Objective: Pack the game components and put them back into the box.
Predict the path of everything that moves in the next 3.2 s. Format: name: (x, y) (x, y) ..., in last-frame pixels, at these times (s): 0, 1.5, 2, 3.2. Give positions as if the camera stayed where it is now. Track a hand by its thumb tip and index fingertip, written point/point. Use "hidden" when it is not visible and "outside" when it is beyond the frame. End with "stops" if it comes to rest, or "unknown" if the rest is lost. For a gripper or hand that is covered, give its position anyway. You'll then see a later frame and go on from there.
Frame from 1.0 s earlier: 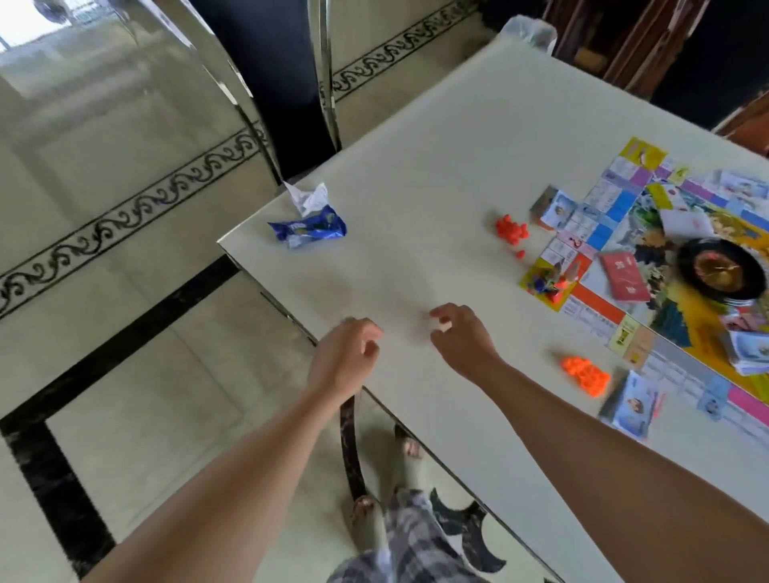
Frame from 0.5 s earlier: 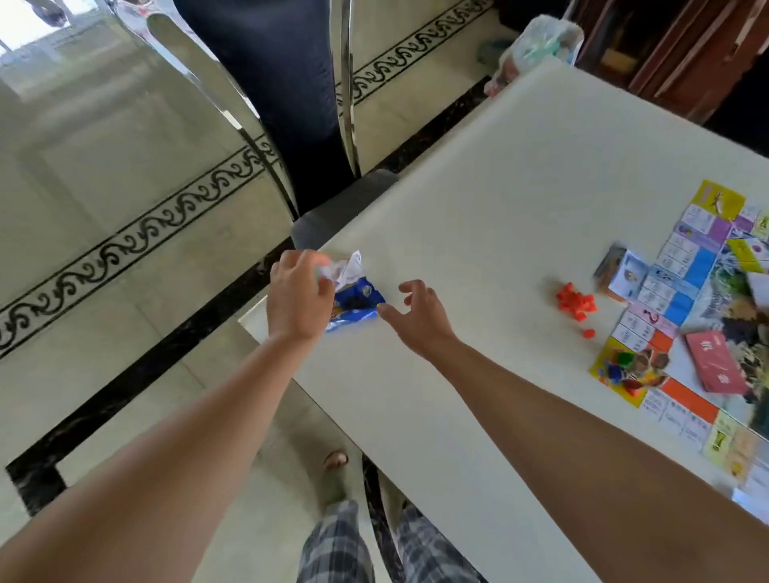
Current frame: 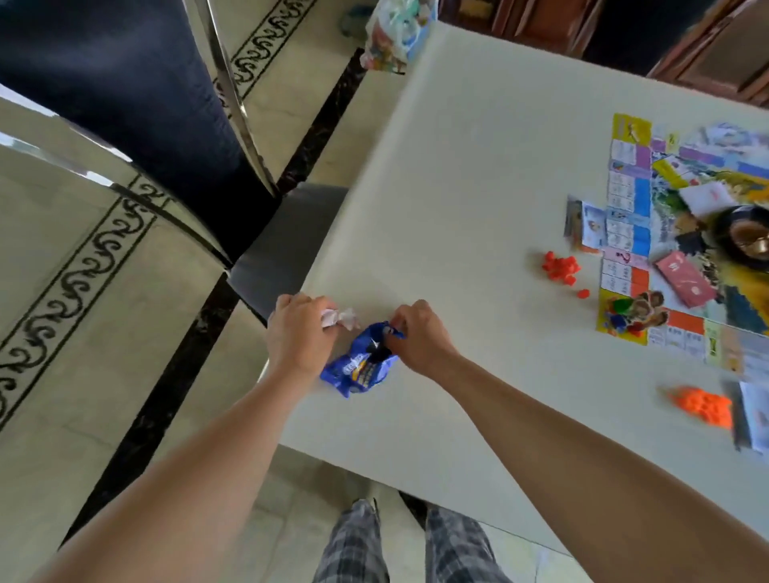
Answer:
crumpled white tissue: (338, 319) outside outside outside
blue snack wrapper: (362, 361) outside outside outside
left hand: (335, 314)/(329, 302) outside outside outside
right hand: (387, 334)/(392, 329) outside outside outside

